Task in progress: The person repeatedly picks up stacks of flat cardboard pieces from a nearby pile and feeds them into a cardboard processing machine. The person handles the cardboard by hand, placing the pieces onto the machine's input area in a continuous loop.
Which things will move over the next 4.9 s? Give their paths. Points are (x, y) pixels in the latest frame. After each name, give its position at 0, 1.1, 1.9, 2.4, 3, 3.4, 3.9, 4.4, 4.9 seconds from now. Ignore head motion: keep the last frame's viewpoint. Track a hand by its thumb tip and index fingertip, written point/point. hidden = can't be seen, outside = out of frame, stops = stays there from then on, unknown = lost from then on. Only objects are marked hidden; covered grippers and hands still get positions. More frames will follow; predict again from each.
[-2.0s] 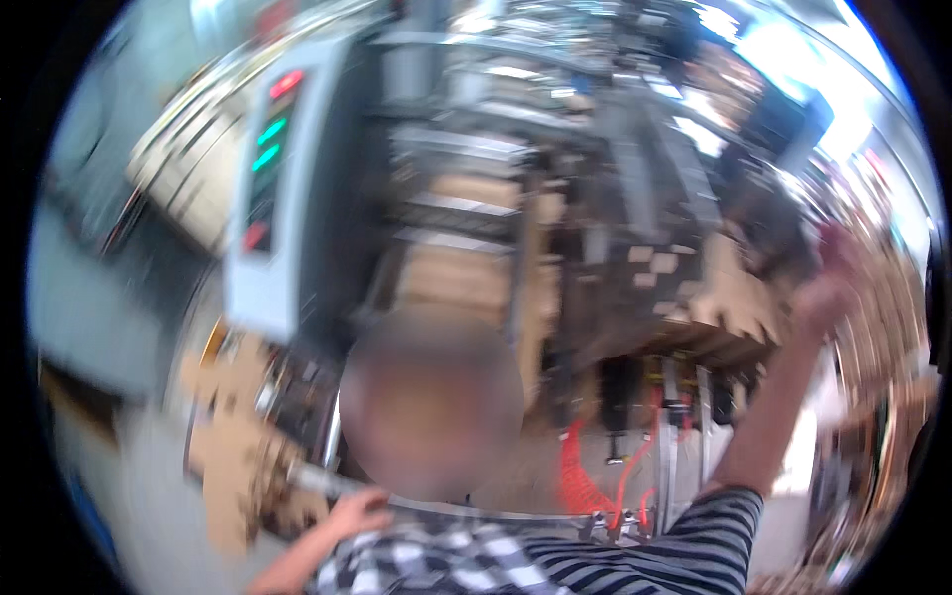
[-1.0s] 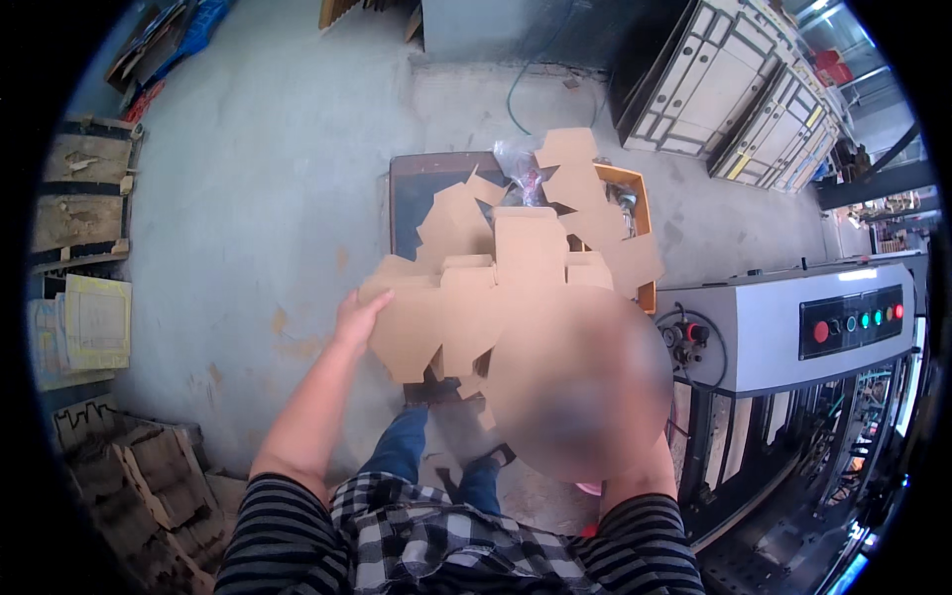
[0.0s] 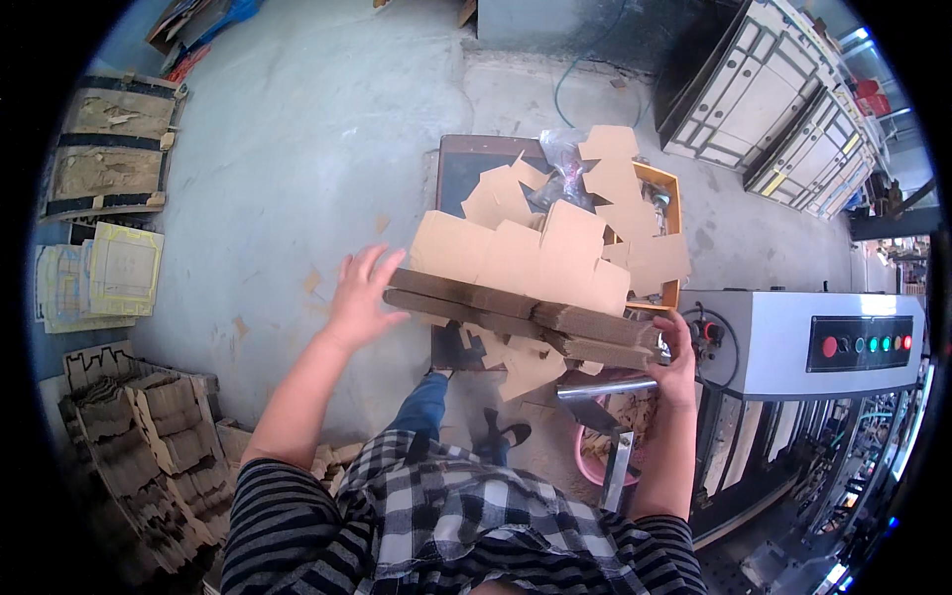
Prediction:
stack of brown die-cut cardboard blanks: (528, 317) (573, 303) (784, 552) hidden outside outside outside stops
left hand: (403, 315)/(400, 249) (537, 339)/(540, 281) (777, 563)/(838, 520) unknown
right hand: (642, 366)/(670, 311) (632, 401)/(669, 395) (726, 562)/(757, 547) outside outside outside outside outside outside

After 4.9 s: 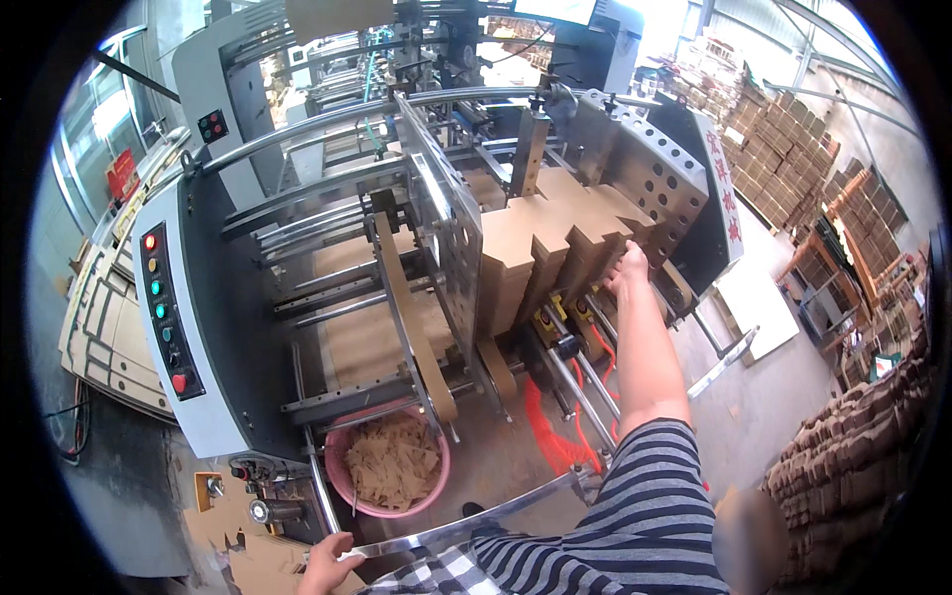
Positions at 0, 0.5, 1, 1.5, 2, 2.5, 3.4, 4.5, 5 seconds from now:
stack of brown die-cut cardboard blanks: (268, 570) (268, 570) (268, 570) (268, 570) (287, 587) outside outside outside (236, 588)
left hand: (365, 559)/(351, 537) (398, 548)/(382, 526) (407, 542)/(394, 521) (352, 575)/(343, 566) outside outside outside outside outside
right hand: (632, 237)/(617, 246) (627, 218)/(624, 233) (640, 217)/(633, 231) (433, 257)/(415, 230) (275, 538)/(292, 524) (268, 542)/(273, 529) (288, 566)/(253, 562) outside/(287, 580) outside/(245, 579)

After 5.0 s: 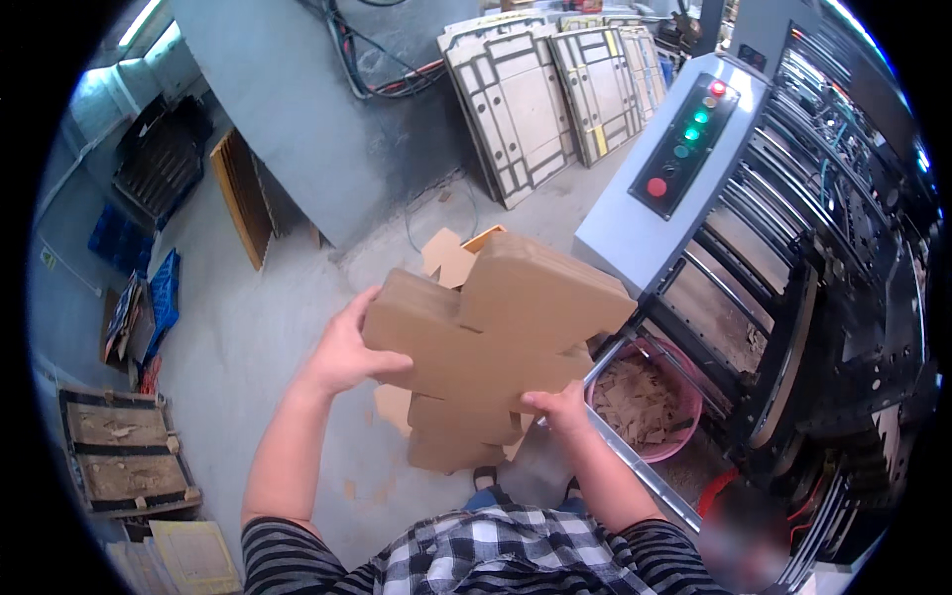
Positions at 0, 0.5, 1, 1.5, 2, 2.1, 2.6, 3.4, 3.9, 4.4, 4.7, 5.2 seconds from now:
stack of brown die-cut cardboard blanks: (491, 350) (686, 271) hidden hidden (901, 412) stops
stack of brown die-cut cardboard blanks: (393, 405) (393, 405) (393, 405) (393, 405) (393, 405) (393, 405) (393, 405) (393, 405) (393, 405) (422, 366) (404, 361) (368, 343)
left hand: (399, 360)/(376, 286) (600, 298)/(578, 217) unknown
right hand: (521, 394)/(530, 360) (713, 377)/(744, 342) unknown

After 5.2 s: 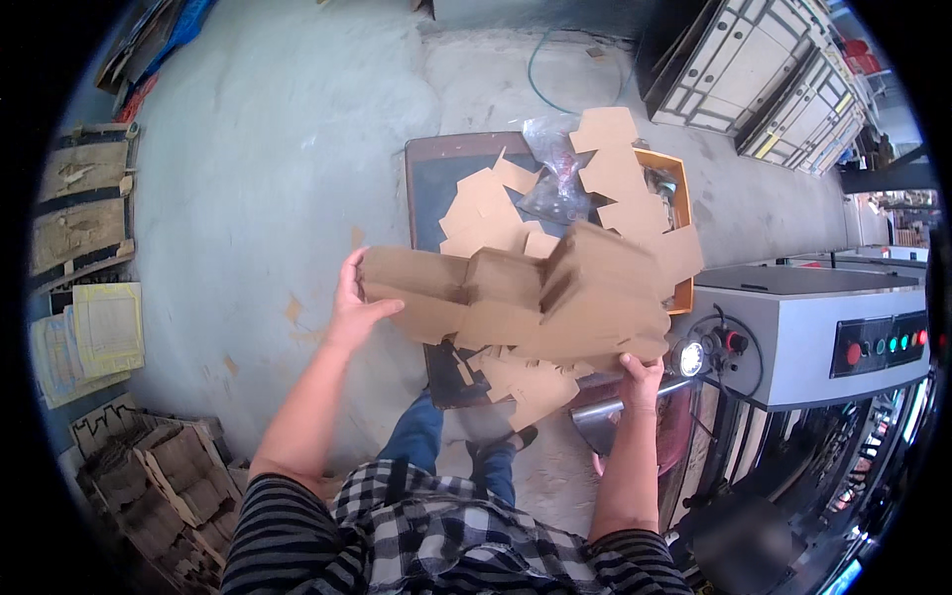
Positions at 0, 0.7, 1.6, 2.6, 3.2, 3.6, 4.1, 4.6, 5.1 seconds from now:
stack of brown die-cut cardboard blanks: (513, 305) (505, 340) (551, 350) (803, 537) hidden hidden outside hidden hidden
left hand: (402, 302)/(374, 250) (446, 347)/(451, 292) (509, 371)/(511, 335) outside/(856, 548) unknown
right hand: (621, 355)/(637, 331) (590, 371)/(607, 332) (603, 384)/(647, 350) outside/(789, 569) outside unknown

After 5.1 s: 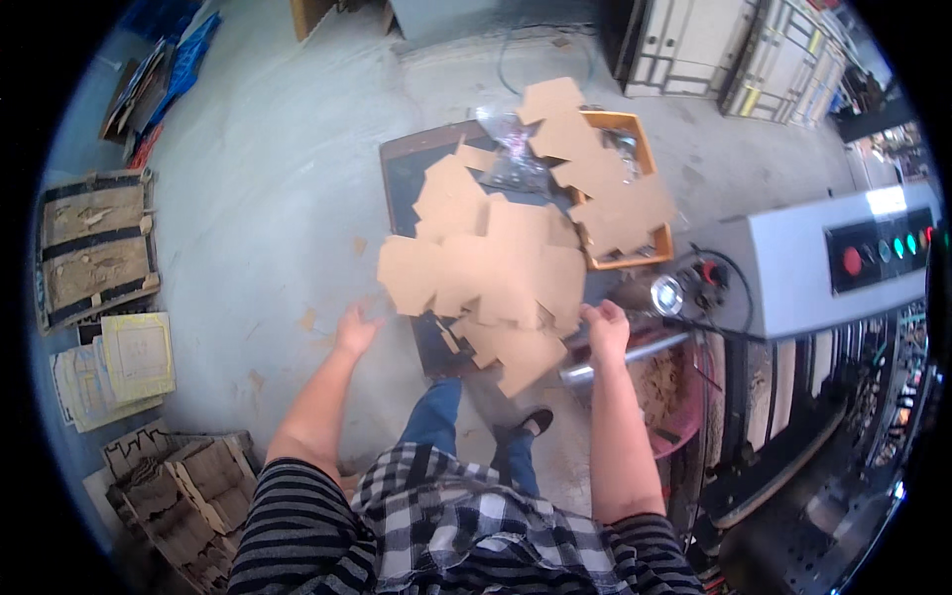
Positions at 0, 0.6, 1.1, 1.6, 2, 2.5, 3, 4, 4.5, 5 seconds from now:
stack of brown die-cut cardboard blanks: (488, 272) (483, 274) (454, 294) (479, 310) (438, 333) (465, 292) (463, 277) (477, 280) (534, 262) (741, 394)
left hand: (384, 321)/(359, 303) (402, 271)/(387, 263) (359, 259)/(358, 243) (419, 245)/(420, 225) (352, 272)/(360, 243) (366, 259)/(353, 206) (419, 278)/(428, 238) (461, 290)/(473, 253) (499, 279)/(506, 251) (768, 322)/(776, 223)
right hand: (587, 310)/(602, 305) (566, 279)/(574, 282) (526, 345)/(539, 337) (523, 381)/(538, 378) (513, 397)/(529, 383) (560, 342)/(568, 325) (539, 336)/(548, 297) (544, 311)/(552, 292) (582, 338)/(594, 337) (717, 465)/(732, 430)

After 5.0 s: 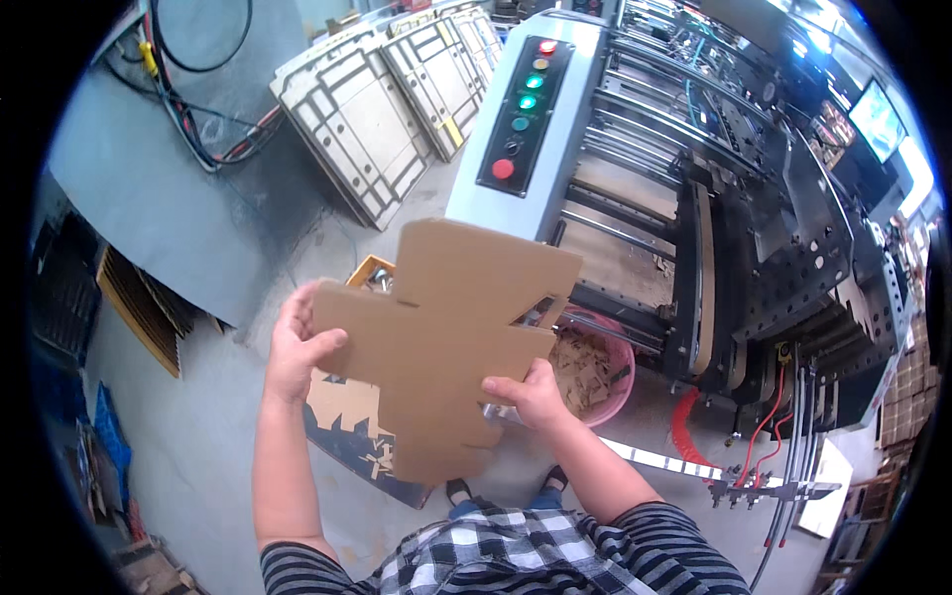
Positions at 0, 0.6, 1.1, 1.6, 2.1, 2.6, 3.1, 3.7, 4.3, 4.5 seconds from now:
stack of brown die-cut cardboard blanks: (434, 345) (719, 292) (795, 272) (924, 328) (883, 297) (872, 300) (860, 287) stops
left hand: (344, 333)/(331, 296) (665, 263)/(662, 222) (832, 240)/(831, 193) unknown
right hand: (487, 380)/(489, 354) (746, 334)/(738, 302) (816, 345)/(814, 325) (875, 359)/(873, 356) (882, 316)/(878, 316) (867, 329)/(862, 330) (859, 306)/(849, 313) (845, 317)/(843, 324) (852, 334)/(855, 332) (843, 342)/(845, 337)

